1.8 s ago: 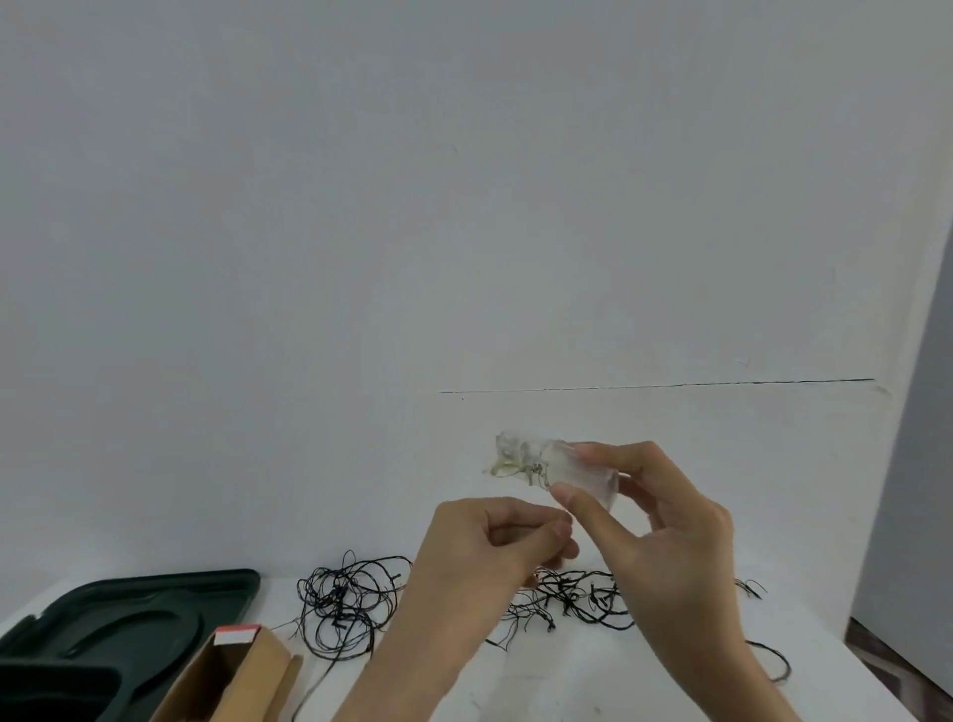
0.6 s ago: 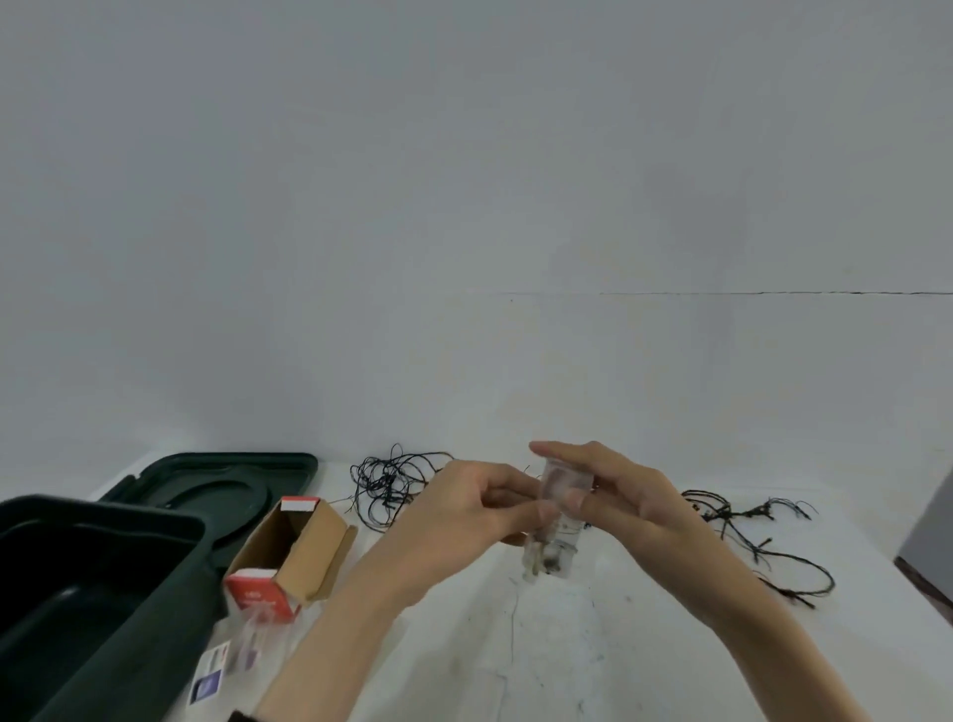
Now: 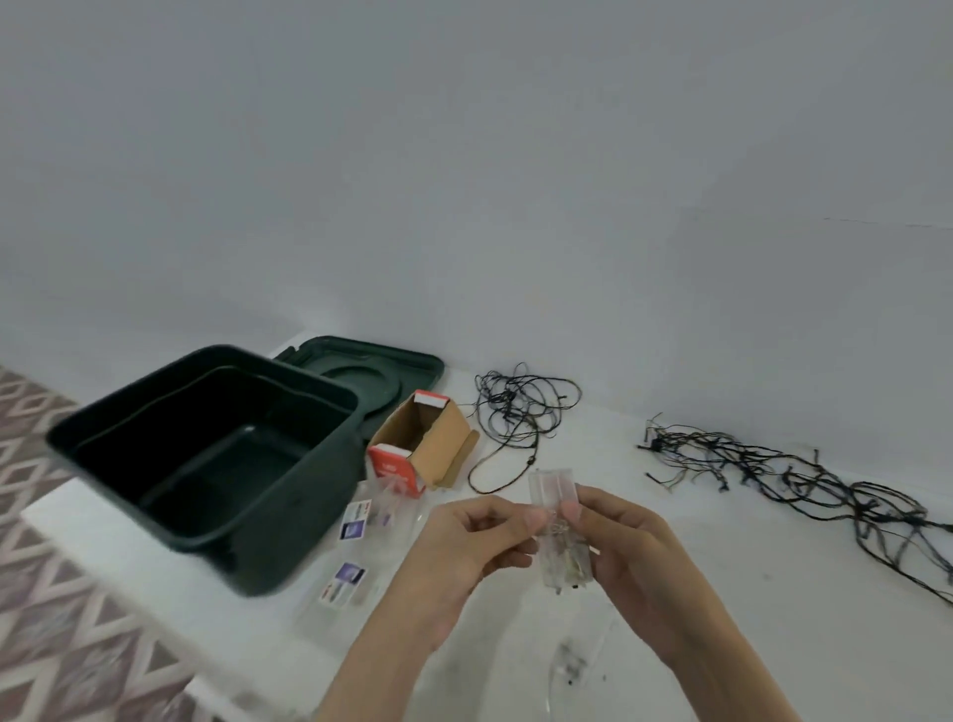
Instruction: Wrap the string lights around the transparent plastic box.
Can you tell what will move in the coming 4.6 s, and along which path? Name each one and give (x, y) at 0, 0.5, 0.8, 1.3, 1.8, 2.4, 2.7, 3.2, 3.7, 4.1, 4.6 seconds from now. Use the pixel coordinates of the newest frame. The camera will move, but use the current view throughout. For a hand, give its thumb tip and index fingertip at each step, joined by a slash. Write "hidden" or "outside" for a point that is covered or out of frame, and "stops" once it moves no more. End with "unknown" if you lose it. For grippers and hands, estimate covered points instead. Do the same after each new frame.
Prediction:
clear plastic battery box with string lights: (560, 529) (505, 550) (511, 554) (516, 532) (651, 483) (756, 457) (775, 455) (757, 466) (766, 494) (738, 513) (716, 523)
clear plastic bag with purple label: (343, 598) (343, 598) (341, 589) (341, 527) (562, 472) (675, 452) (685, 456) (765, 472) (774, 471) (803, 494) (824, 515)
left hand: (548, 520)/(550, 526) (389, 574)/(341, 527) (372, 580)/(335, 520) (412, 517)/(374, 466) (596, 454)/(547, 394) (685, 436)/(600, 369) (688, 430)/(603, 373) (709, 423)/(620, 364) (676, 419)/(690, 395) (670, 408)/(696, 396) (687, 421)/(720, 413)
right hand: (553, 516)/(532, 500) (508, 544)/(482, 520) (511, 550)/(489, 523) (530, 528)/(497, 496) (675, 484)/(645, 433) (758, 448)/(795, 419) (749, 448)/(796, 433) (723, 444)/(789, 455) (767, 481)/(803, 470) (744, 501)/(754, 484) (767, 497)/(721, 476)

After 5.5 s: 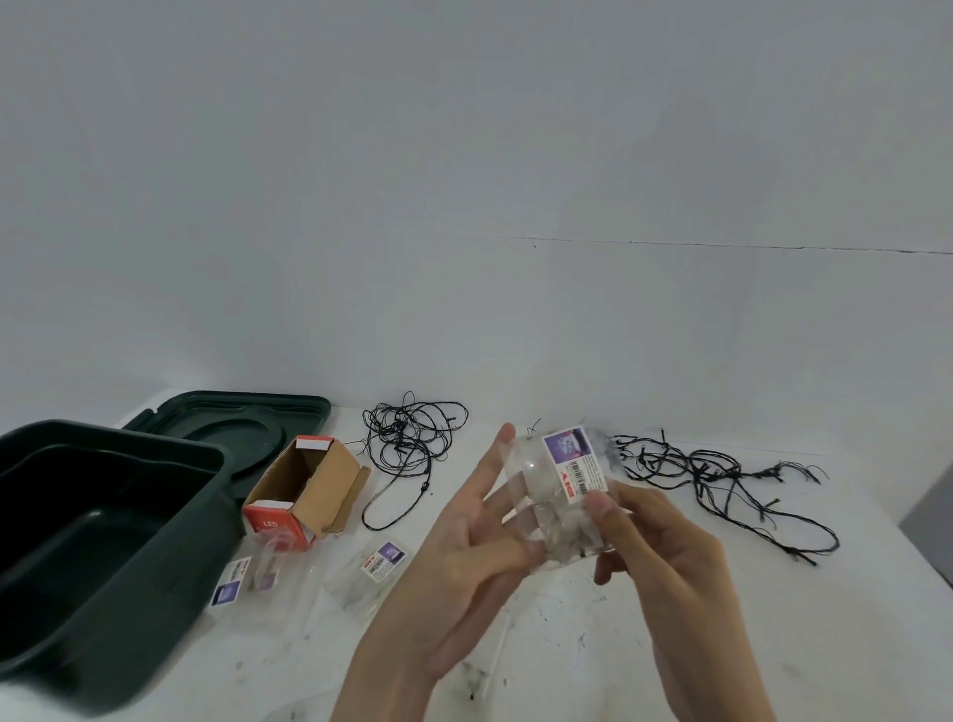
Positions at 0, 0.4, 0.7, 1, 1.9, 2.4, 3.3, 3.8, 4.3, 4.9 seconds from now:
clear plastic battery box with string lights: (563, 503) (590, 487) (584, 485) (582, 487) (548, 502) (532, 502) (532, 494) (529, 488) (521, 474) (552, 501)
clear plastic bag with purple label: (563, 488) (592, 473) (590, 471) (582, 472) (548, 485) (536, 489) (536, 482) (532, 476) (517, 463) (542, 499)
left hand: (555, 559)/(536, 424) (568, 522)/(548, 479) (557, 511)/(563, 504) (590, 528)/(535, 472) (518, 424)/(497, 374) (532, 465)/(484, 388) (525, 437)/(482, 385) (513, 444)/(475, 379) (513, 435)/(499, 390) (539, 552)/(534, 434)
right hand: (593, 490)/(574, 482) (644, 496)/(603, 466) (634, 498)/(596, 475) (620, 491)/(588, 468) (566, 502)/(554, 492) (578, 502)/(592, 467) (569, 489)/(581, 453) (583, 476)/(569, 474) (550, 511)/(564, 428) (571, 554)/(556, 426)

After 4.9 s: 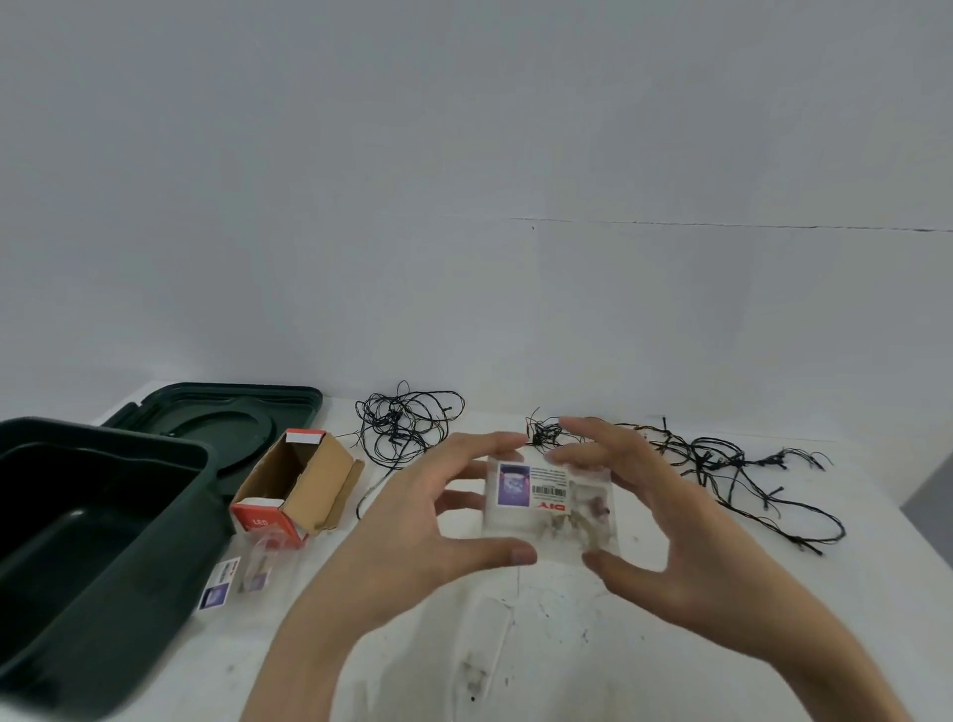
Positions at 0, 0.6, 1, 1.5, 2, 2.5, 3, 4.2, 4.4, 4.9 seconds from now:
clear plastic battery box with string lights: (557, 506) (487, 503) (416, 513) (426, 521) stops
clear plastic bag with purple label: (546, 503) (480, 499) (414, 509) (424, 515) stops
clear plastic battery box with string lights: (482, 649) (482, 649) (482, 649) (482, 649) (482, 662) (622, 614) (680, 359) (728, 339) (741, 455) (615, 509)
left hand: (544, 561)/(536, 433) (391, 515)/(378, 468) (338, 549)/(333, 510) (359, 562)/(361, 530) (505, 682)/(475, 638) (527, 647)/(549, 632) (658, 421)/(688, 401) (741, 486)/(772, 461) (719, 470)/(705, 478) (598, 537)/(613, 552)
right hand: (578, 563)/(561, 425) (475, 523)/(472, 490) (424, 540)/(424, 516) (448, 530)/(436, 509) (508, 642)/(463, 612) (640, 660)/(607, 602) (720, 406)/(733, 360) (749, 363)/(758, 331) (742, 447)/(700, 439) (659, 523)/(630, 483)

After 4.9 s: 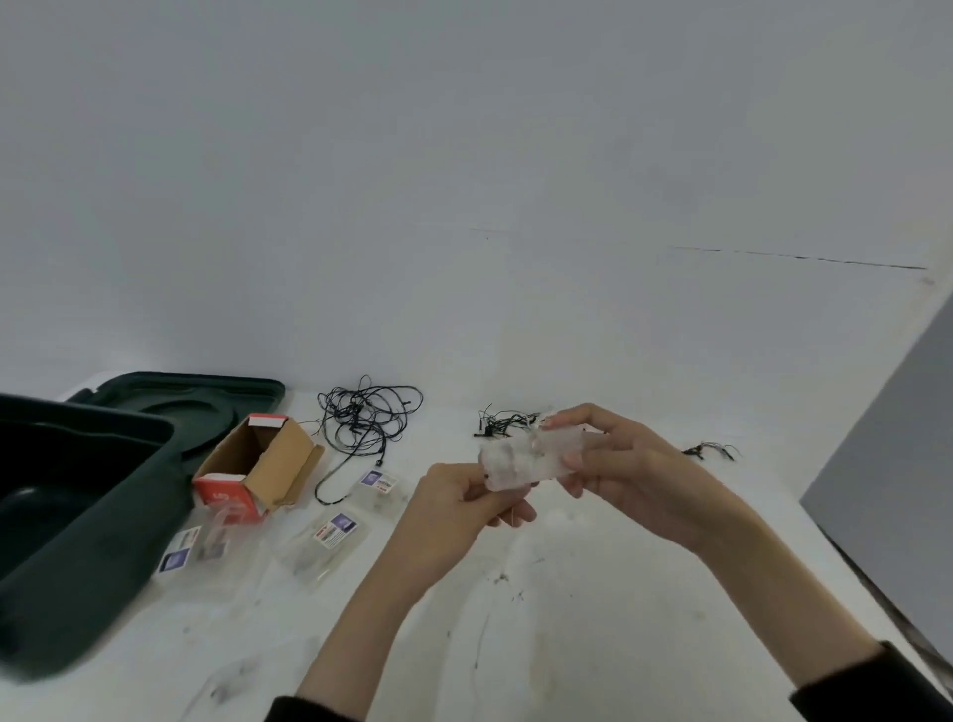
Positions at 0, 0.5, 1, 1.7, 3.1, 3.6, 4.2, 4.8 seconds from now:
clear plastic battery box with string lights: (533, 457) (371, 540) (411, 397) (611, 269) (620, 284) (620, 395) (611, 272) (641, 383)
left hand: (522, 487)/(534, 498) (432, 682)/(448, 673) (478, 491)/(497, 516) (579, 378)/(610, 373) (597, 399)/(610, 388) (583, 364)/(613, 358) (598, 361)/(623, 358) (587, 327)/(601, 336)
right hand: (566, 466)/(545, 437) (419, 531)/(415, 507) (482, 386)/(471, 356) (648, 301)/(630, 258) (613, 322)/(620, 294) (650, 401)/(616, 372) (610, 318)/(634, 283) (649, 393)/(611, 370)

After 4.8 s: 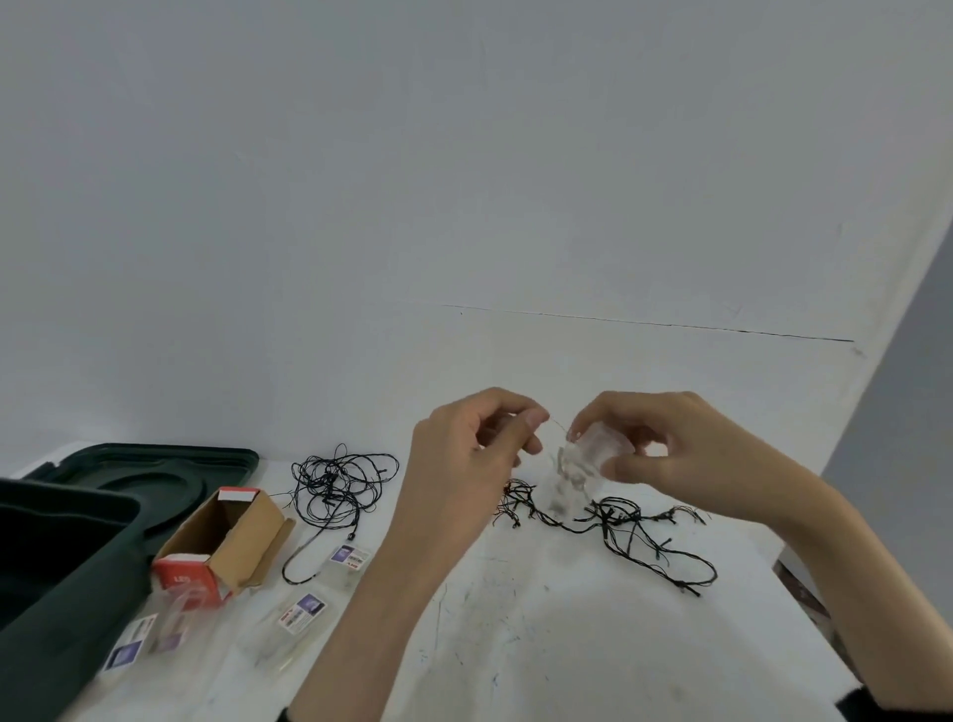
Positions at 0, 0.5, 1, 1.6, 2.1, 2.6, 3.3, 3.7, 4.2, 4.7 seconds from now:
clear plastic battery box with string lights: (581, 469) (570, 346) (614, 344) (578, 352) (584, 337) (549, 456) (591, 351) (526, 485) (547, 328) (556, 346)
left hand: (543, 409)/(555, 418) (569, 434)/(595, 443) (595, 412)/(620, 429) (541, 423)/(569, 426) (541, 437)/(565, 431) (513, 428)/(534, 437) (524, 413)/(536, 423) (487, 380)/(499, 389) (511, 409)/(529, 398) (506, 407)/(515, 420)
right hand: (603, 468)/(568, 448) (600, 383)/(608, 341) (634, 365)/(606, 340) (605, 385)/(608, 341) (597, 365)/(604, 346) (591, 479)/(580, 424) (611, 374)/(597, 356) (557, 491)/(540, 456) (565, 360)/(583, 339) (572, 371)/(567, 356)

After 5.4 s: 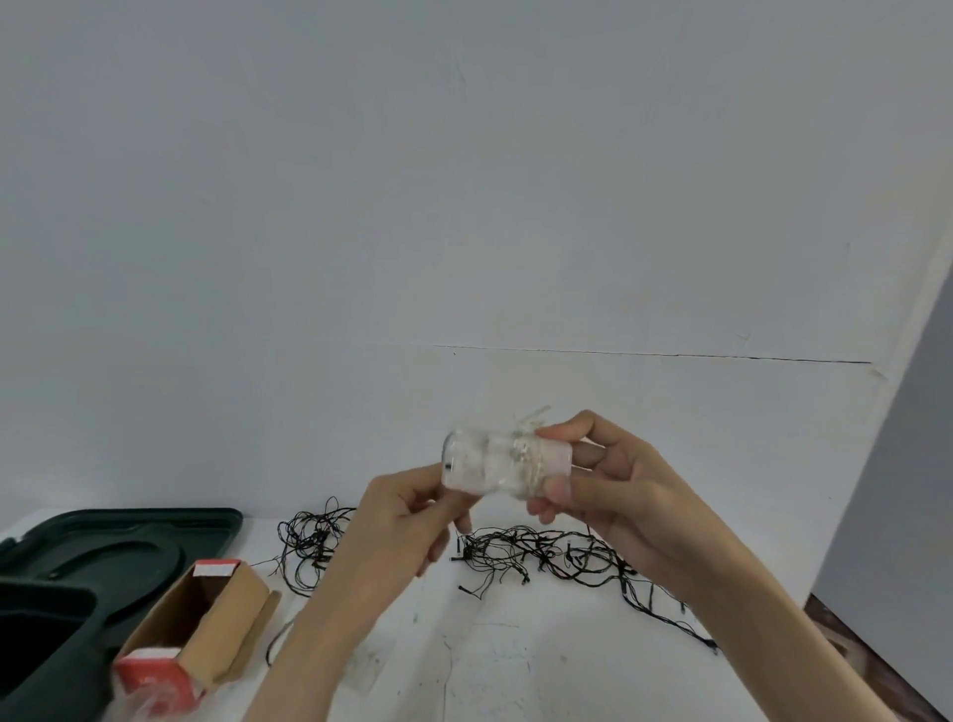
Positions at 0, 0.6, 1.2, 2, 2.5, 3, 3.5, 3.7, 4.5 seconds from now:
clear plastic battery box with string lights: (506, 464) (531, 386) (522, 464) (483, 455) (469, 475) (405, 706) (355, 682) outside outside
left hand: (471, 491)/(484, 525) (488, 493)/(515, 499) (502, 464)/(497, 466) (481, 514)/(507, 501) (484, 563)/(483, 561) (424, 589)/(430, 609) (347, 710)/outside outside outside
right hand: (545, 500)/(540, 452) (537, 419)/(563, 393) (533, 481)/(511, 451) (517, 497)/(515, 447) (487, 505)/(497, 475) (443, 704)/(431, 661) (369, 720)/(387, 694) outside outside/(296, 710)

